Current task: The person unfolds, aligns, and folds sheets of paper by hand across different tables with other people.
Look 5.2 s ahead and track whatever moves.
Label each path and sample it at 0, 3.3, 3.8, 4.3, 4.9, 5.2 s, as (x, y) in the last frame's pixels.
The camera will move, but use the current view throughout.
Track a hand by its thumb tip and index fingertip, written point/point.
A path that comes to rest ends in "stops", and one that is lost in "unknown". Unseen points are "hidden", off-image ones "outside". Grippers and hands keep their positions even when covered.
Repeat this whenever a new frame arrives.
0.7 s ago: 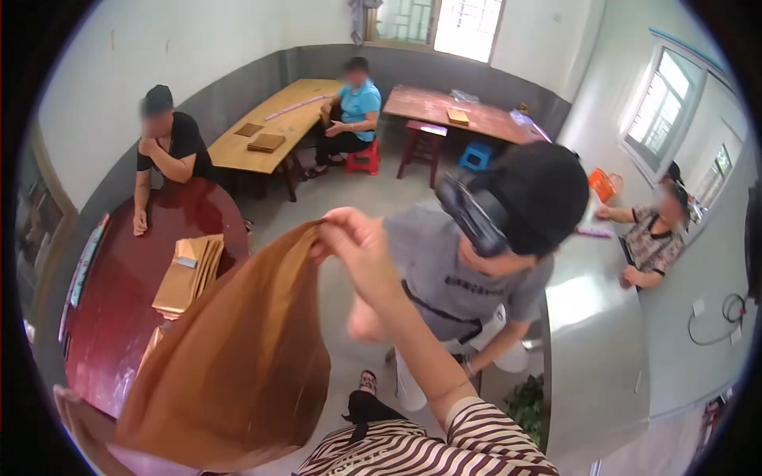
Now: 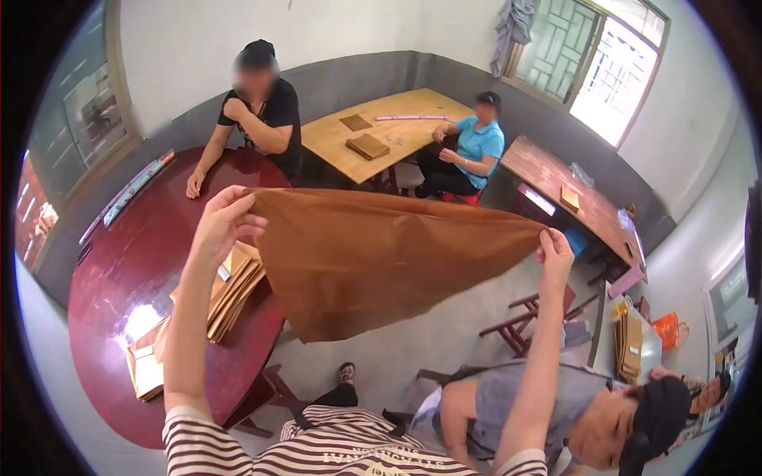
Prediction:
large gold and pink paper sheet: (375, 256) hidden (356, 74) (372, 79) (358, 107) (346, 127)

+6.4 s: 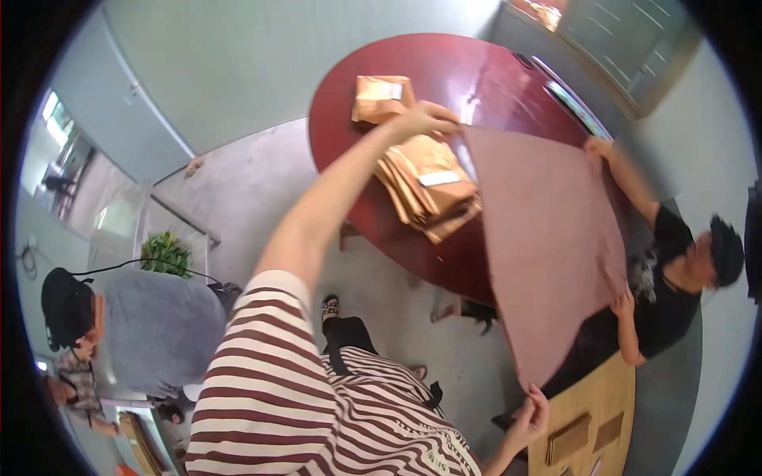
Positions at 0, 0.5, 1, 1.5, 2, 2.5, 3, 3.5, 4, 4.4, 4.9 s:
large gold and pink paper sheet: (545, 232) (488, 135) (478, 85) (484, 77) (474, 68) (466, 67) (463, 47) (479, 53) (479, 78) (485, 87) (484, 72)
left hand: (457, 127)/(460, 128) (460, 84)/(465, 84) (456, 64)/(461, 65) (473, 63)/(477, 64) (485, 53)/(492, 56) (485, 54)/(490, 58) (479, 41)/(482, 44) (493, 48)/(496, 53) (493, 54)/(494, 57) stops
right hand: (530, 397)/(530, 394) (490, 264)/(492, 262) (456, 158)/(466, 167) (422, 107)/(427, 108) (404, 72)/(406, 71) (396, 61)/(395, 62) (396, 63)/(397, 64) (414, 52)/(413, 51) (412, 63)/(411, 62) (411, 66)/(411, 64) (408, 69)/(410, 68)

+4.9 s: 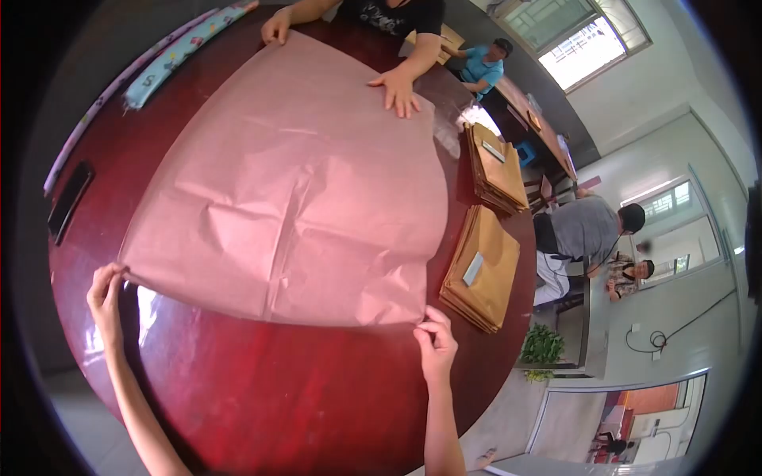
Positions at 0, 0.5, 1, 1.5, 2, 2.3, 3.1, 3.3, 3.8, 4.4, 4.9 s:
large gold and pink paper sheet: (304, 184) (306, 194) (311, 210) (308, 238) (299, 248) (303, 255) (256, 256) (246, 249) (231, 237) (237, 243) (273, 268)
right hand: (417, 330)/(419, 326) (429, 353)/(432, 353) (415, 357)/(415, 359) (404, 361)/(407, 362) (405, 363)/(405, 360) (404, 362)/(405, 358) (406, 361)/(404, 357) (407, 361)/(404, 356) (408, 361)/(408, 355) (411, 358)/(412, 354) (405, 360)/(408, 360)

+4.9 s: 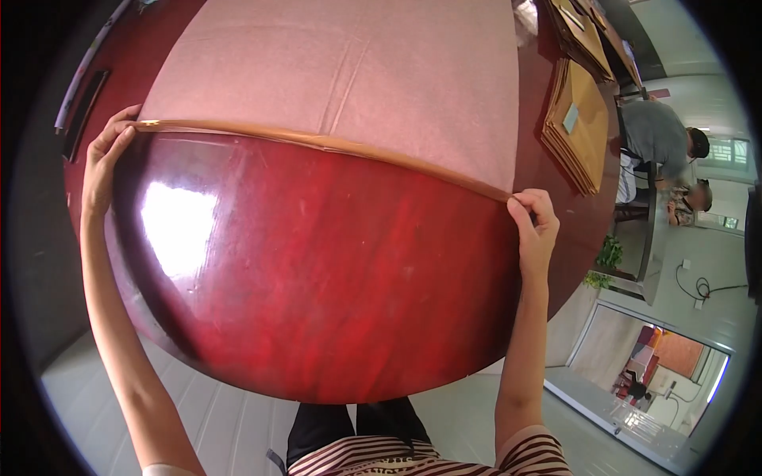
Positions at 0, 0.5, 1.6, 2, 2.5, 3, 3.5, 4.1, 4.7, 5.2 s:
large gold and pink paper sheet: (351, 59) (343, 55) outside outside (373, 1) outside outside outside outside outside

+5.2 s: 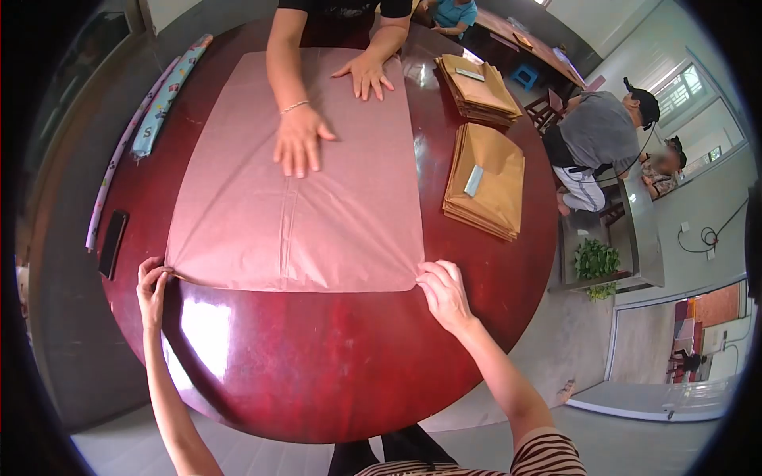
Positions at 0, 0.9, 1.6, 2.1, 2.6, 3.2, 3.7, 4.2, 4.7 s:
large gold and pink paper sheet: (300, 164) (287, 179) (289, 169) (291, 164) (296, 165) (297, 165) (293, 165) stops

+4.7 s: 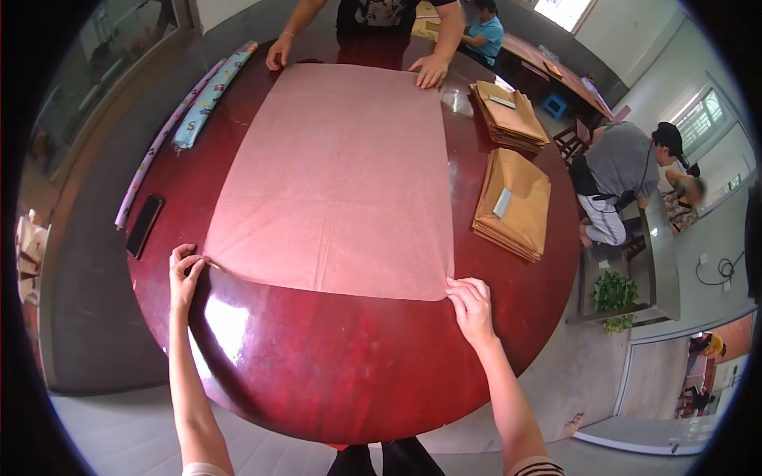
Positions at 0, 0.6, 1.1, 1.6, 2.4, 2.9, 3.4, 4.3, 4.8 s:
large gold and pink paper sheet: (336, 176) (340, 174) (341, 174) (341, 172) (337, 172) (340, 181) (339, 190) (322, 225) (320, 227)

